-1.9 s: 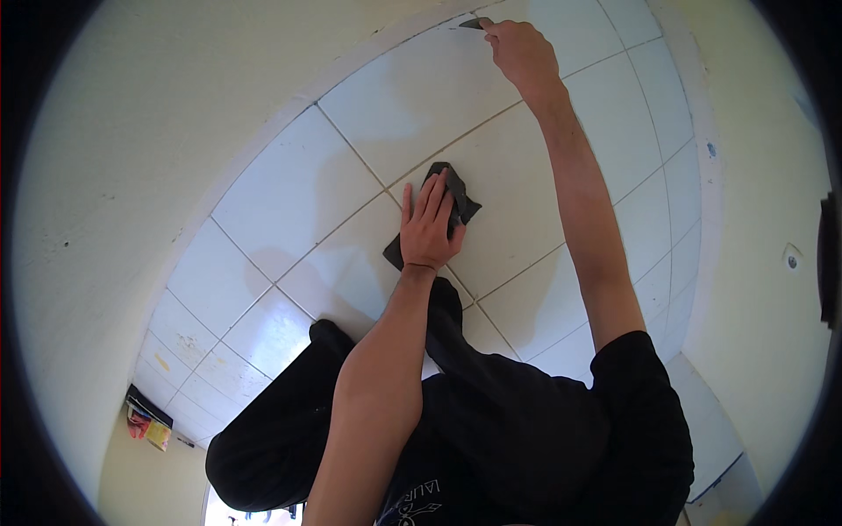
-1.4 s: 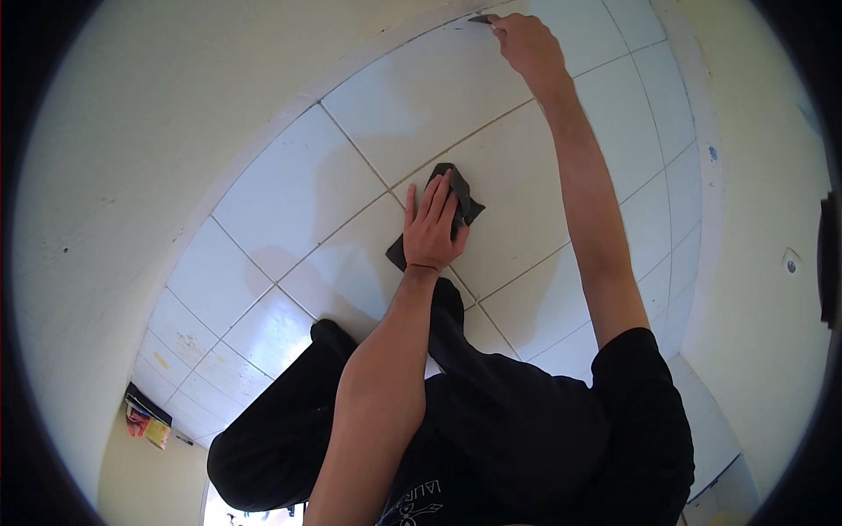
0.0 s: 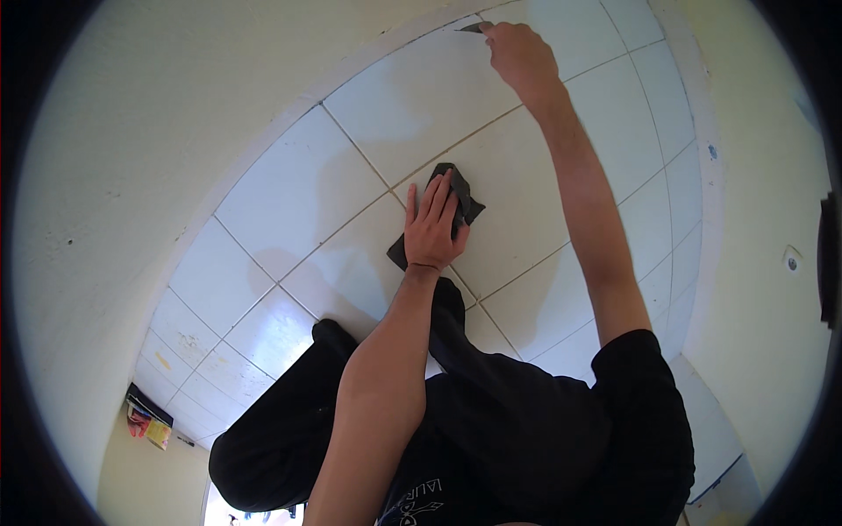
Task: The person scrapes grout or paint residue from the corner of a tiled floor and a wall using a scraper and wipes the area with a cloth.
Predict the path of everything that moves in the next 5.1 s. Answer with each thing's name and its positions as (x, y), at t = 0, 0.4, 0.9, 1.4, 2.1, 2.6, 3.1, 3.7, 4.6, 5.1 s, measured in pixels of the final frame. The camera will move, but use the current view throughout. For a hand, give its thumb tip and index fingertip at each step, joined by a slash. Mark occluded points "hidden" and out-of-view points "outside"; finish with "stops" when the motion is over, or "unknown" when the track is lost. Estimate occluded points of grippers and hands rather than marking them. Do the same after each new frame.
metal scraper with dark handle: (479, 28) (472, 43) (440, 48) (432, 48) (464, 31) (473, 29) (476, 23) (444, 65) (402, 62) (408, 54)
right hand: (494, 39)/(484, 26) (482, 59)/(477, 42) (450, 68)/(449, 51) (440, 68)/(439, 60) (484, 44)/(469, 33) (484, 48)/(471, 36) (496, 38)/(485, 30) (439, 73)/(428, 83) (390, 64)/(384, 74) (400, 56)/(392, 62)

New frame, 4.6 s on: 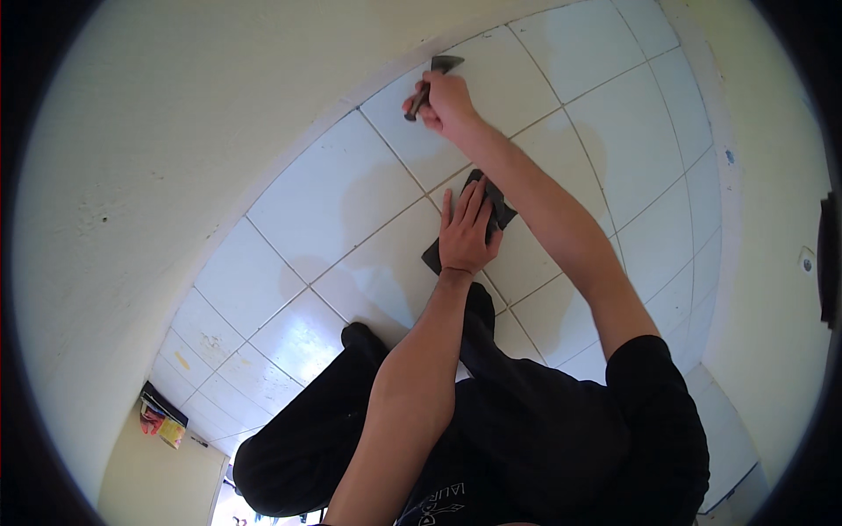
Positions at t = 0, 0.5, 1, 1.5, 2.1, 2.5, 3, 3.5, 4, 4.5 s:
metal scraper with dark handle: (435, 71) (442, 64) (459, 55) (479, 42) (485, 59) (460, 90) (466, 59) (454, 59) (444, 59) (430, 68)
right hand: (424, 73)/(418, 83) (433, 65)/(426, 71) (447, 58)/(440, 66) (469, 42)/(461, 51) (478, 69)/(479, 89) (440, 90)/(440, 107) (446, 59)/(435, 74) (435, 56)/(426, 64) (427, 63)/(420, 69) (414, 70)/(405, 76)

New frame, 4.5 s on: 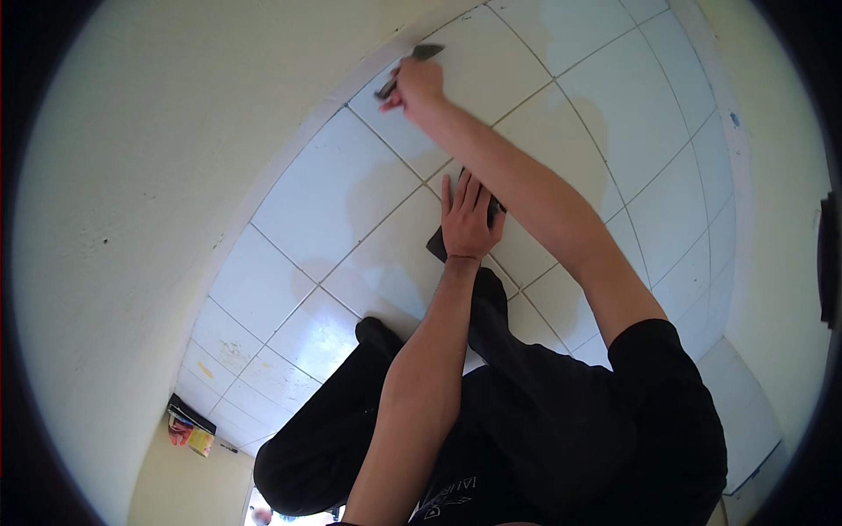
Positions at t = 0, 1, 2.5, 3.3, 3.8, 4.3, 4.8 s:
metal scraper with dark handle: (417, 55) (501, 4) (519, 18) outside outside outside outside
right hand: (401, 59)/(393, 66) (487, 7)/(480, 18) (513, 19)/(507, 27) (565, 9)/outside (567, 2)/outside (572, 6)/outside (559, 12)/outside

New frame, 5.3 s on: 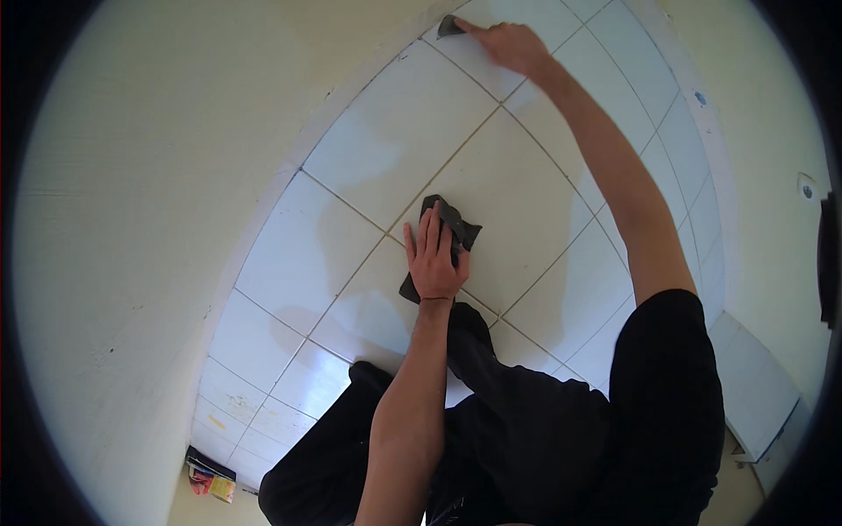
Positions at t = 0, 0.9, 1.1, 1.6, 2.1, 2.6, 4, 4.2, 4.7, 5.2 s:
metal scraper with dark handle: (457, 26) (490, 218) (479, 221) (479, 221) (476, 219) (467, 215) (582, 299) (582, 307) (594, 291) (591, 314)
dark gray cloth: (447, 239) (409, 229) (379, 197) (401, 126) (449, 58) (563, 13) (419, 111) (430, 113) (626, 184) (542, 143)
left hand: (458, 246)/(448, 223) (409, 208)/(386, 195) (374, 169)/(348, 160) (407, 94)/(390, 78) (465, 31)/(450, 14) outside (409, 103)/(404, 85) (438, 171)/(439, 149) (612, 233)/(622, 228) (542, 73)/(536, 66)
right hand: (495, 42)/(464, 18) (501, 234)/(498, 213) (490, 238)/(489, 215) (491, 238)/(489, 213) (487, 238)/(488, 212) (480, 239)/(479, 208) (576, 308)/(583, 296) (578, 318)/(588, 305) (591, 298)/(593, 291) (588, 320)/(584, 318)

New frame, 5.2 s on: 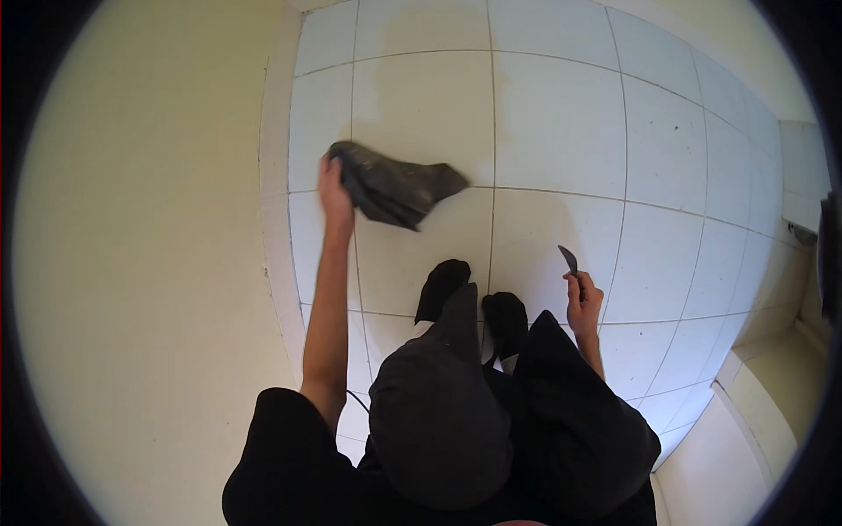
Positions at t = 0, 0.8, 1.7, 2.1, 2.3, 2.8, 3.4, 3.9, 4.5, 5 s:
metal scraper with dark handle: (574, 270) (557, 269) (590, 219) (583, 232) (586, 233) (635, 240) (580, 219) (570, 241) (578, 268) (585, 258)
dark gray cloth: (392, 187) (475, 83) (573, 207) (567, 214) (565, 213) (528, 176) (530, 197) (540, 219) (537, 245) (500, 203)
left hand: (333, 160)/(340, 147) (474, 84)/(468, 62) (569, 188)/(589, 193) (561, 193)/(579, 199) (560, 186)/(580, 195) (519, 148)/(546, 160) (523, 178)/(544, 174) (543, 213)/(551, 201) (534, 227)/(550, 217) (496, 180)/(504, 175)
right hand: (572, 278)/(568, 277) (555, 278)/(551, 276) (590, 255)/(597, 222) (586, 273)/(590, 236) (596, 281)/(597, 238) (630, 256)/(622, 251) (585, 230)/(588, 266) (570, 248)/(578, 283) (584, 280)/(599, 308) (595, 273)/(610, 308)

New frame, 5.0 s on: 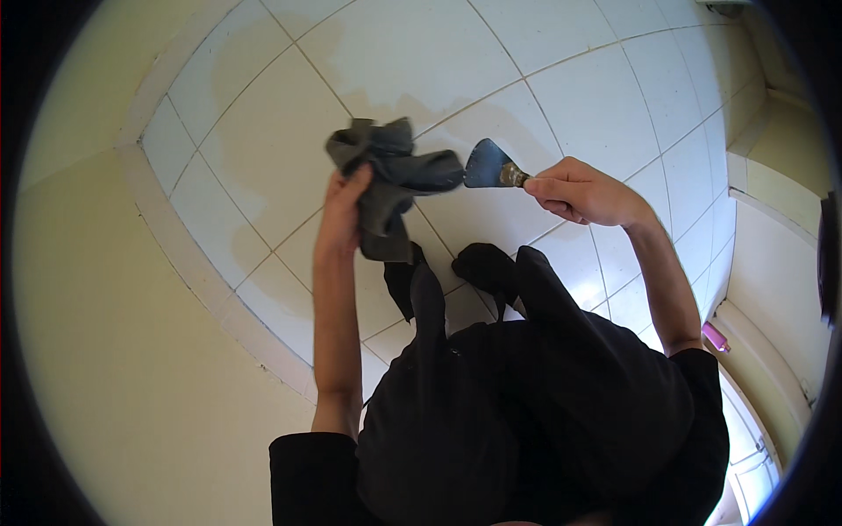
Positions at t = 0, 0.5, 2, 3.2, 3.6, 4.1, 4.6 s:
metal scraper with dark handle: (508, 174) (484, 180) (486, 192) (485, 194) (483, 203) (508, 195) (475, 190)
dark gray cloth: (388, 178) (436, 176) (270, 247) (225, 221) (422, 68) (220, 164) (235, 120)
left hand: (366, 162)/(374, 149) (440, 166)/(440, 156) (261, 249)/(243, 251) (235, 206)/(214, 207) (450, 69)/(429, 47) (205, 151)/(200, 150) (247, 102)/(230, 100)
right hand: (528, 182)/(572, 207) (504, 186)/(536, 215) (498, 198)/(528, 210) (499, 201)/(526, 223) (495, 210)/(522, 230) (517, 202)/(543, 227) (487, 198)/(514, 216)

